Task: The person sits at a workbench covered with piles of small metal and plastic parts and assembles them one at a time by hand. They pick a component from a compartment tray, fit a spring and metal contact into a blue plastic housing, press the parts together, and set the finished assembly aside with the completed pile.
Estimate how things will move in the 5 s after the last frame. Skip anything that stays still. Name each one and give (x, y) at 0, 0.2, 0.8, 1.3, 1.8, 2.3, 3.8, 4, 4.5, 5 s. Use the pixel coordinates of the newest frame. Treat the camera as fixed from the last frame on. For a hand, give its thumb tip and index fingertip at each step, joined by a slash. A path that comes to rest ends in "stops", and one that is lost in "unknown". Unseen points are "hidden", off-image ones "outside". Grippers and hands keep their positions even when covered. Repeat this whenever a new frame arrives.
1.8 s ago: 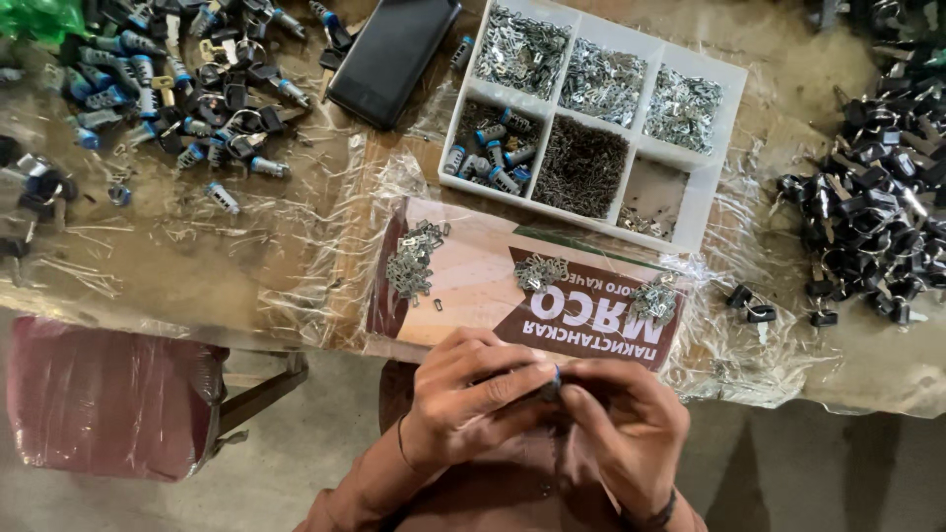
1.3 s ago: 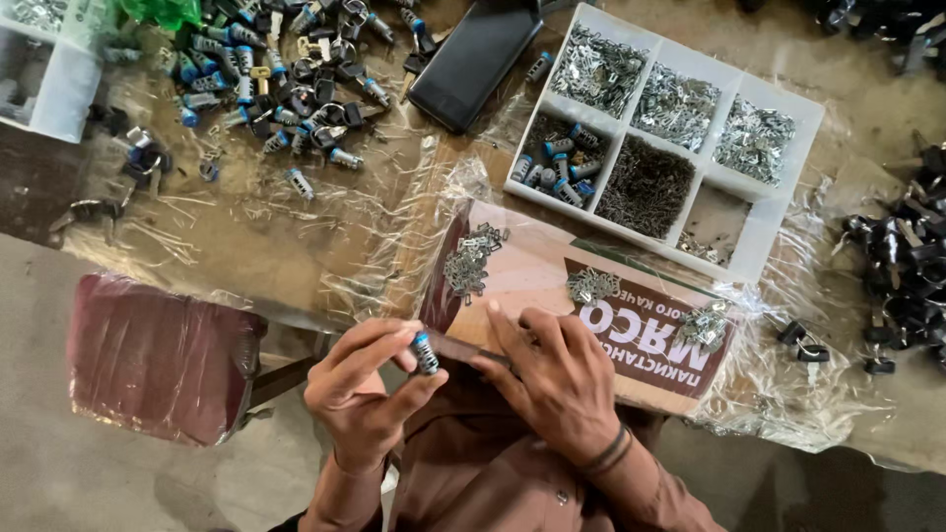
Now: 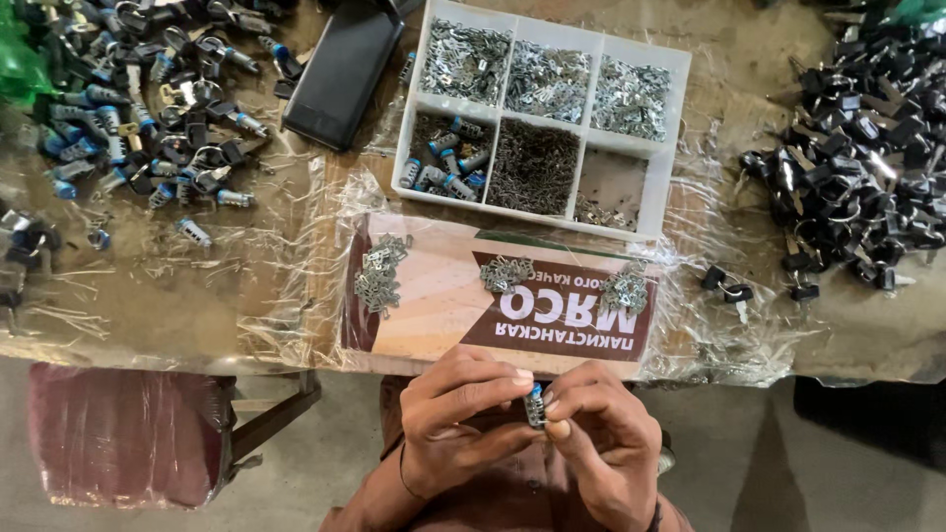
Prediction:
blue-capped lock cylinder: (535, 405) (543, 412) (550, 400) (516, 361) (557, 367) (549, 370) hidden (451, 335) (492, 366) (518, 389)
black-headed keys on a ring: (726, 285) (726, 285) (726, 285) (714, 278) (620, 379) (616, 379) (708, 391) (724, 389) (574, 382) (559, 388)
left hand: (541, 429)/(523, 380) (547, 438)/(529, 389) (553, 431)/(536, 375) (506, 372)/(516, 351) (550, 376)/(552, 356) (542, 377)/(544, 358) (423, 381)/(447, 353) (434, 349)/(431, 331) (485, 373)/(486, 362) (503, 387)/(495, 378)
right hand: (554, 419)/(555, 412) (564, 422)/(562, 413) (561, 397)/(564, 367) (698, 295)/(731, 269) (598, 386)/(606, 363) (599, 391)/(609, 370) (716, 446)/(711, 384) (728, 402)/(731, 385) (565, 391)/(576, 368) (545, 398)/(548, 381)

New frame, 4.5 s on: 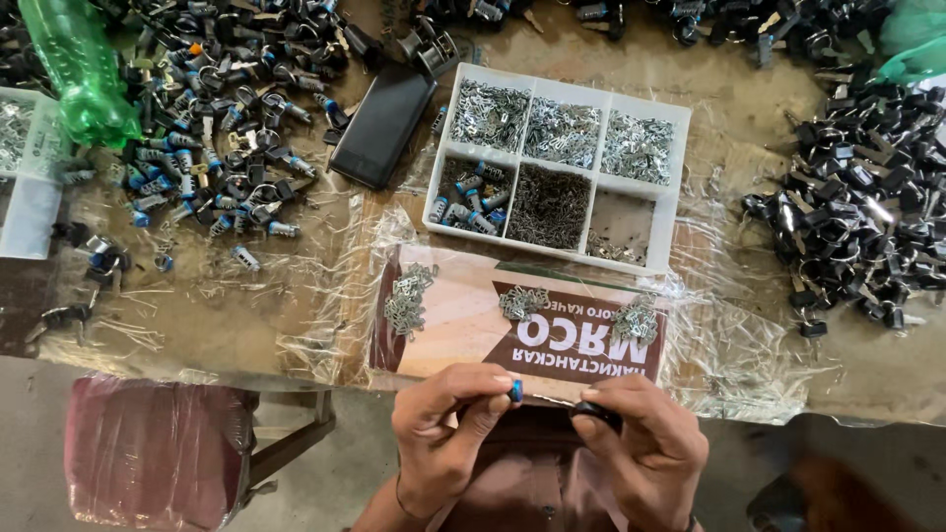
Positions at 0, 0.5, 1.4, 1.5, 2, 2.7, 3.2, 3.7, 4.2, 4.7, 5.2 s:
blue-capped lock cylinder: (510, 390) (534, 413) hidden hidden hidden hidden hidden hidden hidden hidden hidden
black-headed keys on a ring: hidden hidden hidden hidden hidden (812, 324) (765, 311) (724, 300) stops
blue-capped lock cylinder: hidden hidden hidden hidden hidden hidden hidden hidden hidden (588, 319) (541, 265)
left hand: (503, 397)/(504, 386) (520, 411)/(513, 401) (483, 393)/(462, 363) (479, 389)/(464, 360) (508, 363)/(499, 345) (535, 339)/(529, 325) (471, 193)/(478, 173) (466, 194)/(473, 164) (580, 356)/(596, 325) (562, 343)/(586, 294) (535, 284)/(546, 224)
right hand: (580, 419)/(591, 397) (560, 424)/(563, 408) (739, 242)/(735, 195) (759, 238)/(758, 186) (795, 215)/(832, 191) (831, 325)/(831, 304) (712, 292)/(721, 280) (773, 328)/(751, 312) (581, 353)/(578, 338) (589, 344)/(594, 329) (570, 269)/(567, 245)

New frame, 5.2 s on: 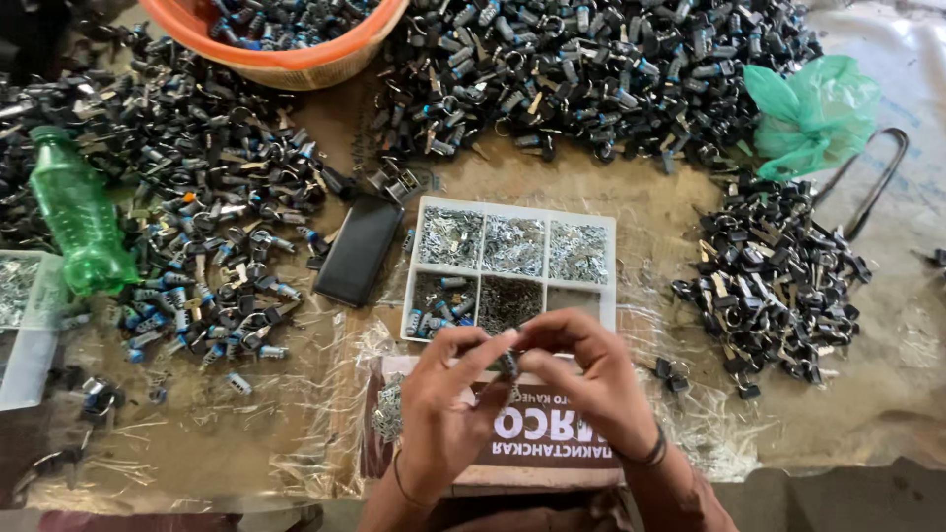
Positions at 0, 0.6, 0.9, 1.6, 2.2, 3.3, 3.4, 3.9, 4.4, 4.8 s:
blue-capped lock cylinder: (508, 362) (486, 312) (497, 315) (498, 326) stops
left hand: (505, 380)/(508, 332) (492, 331)/(477, 290) (507, 333)/(488, 298) (507, 338)/(500, 307) (507, 336)/(492, 303) stops
right hand: (535, 362)/(530, 338) (509, 308)/(512, 292) (524, 309)/(526, 309) (515, 330)/(517, 319) (526, 313)/(527, 307) (519, 302)/(521, 293) (527, 307)/(529, 300) (522, 330)/(522, 325) (521, 308)/(524, 290) (524, 317)/(524, 309)

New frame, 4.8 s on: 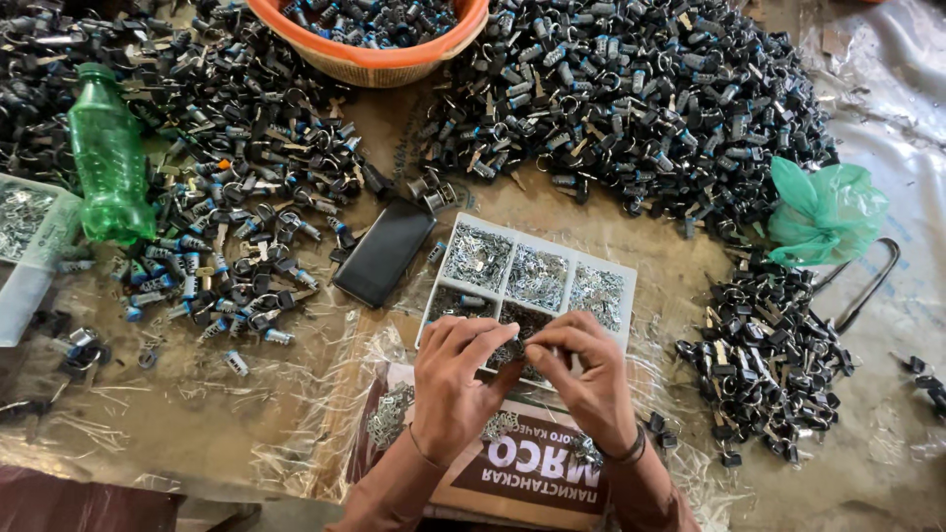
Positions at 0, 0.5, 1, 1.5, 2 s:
right hand: (533, 349)/(534, 341) (534, 356)/(535, 352) (534, 341)/(542, 323) (534, 352)/(533, 345) (533, 359)/(535, 355)

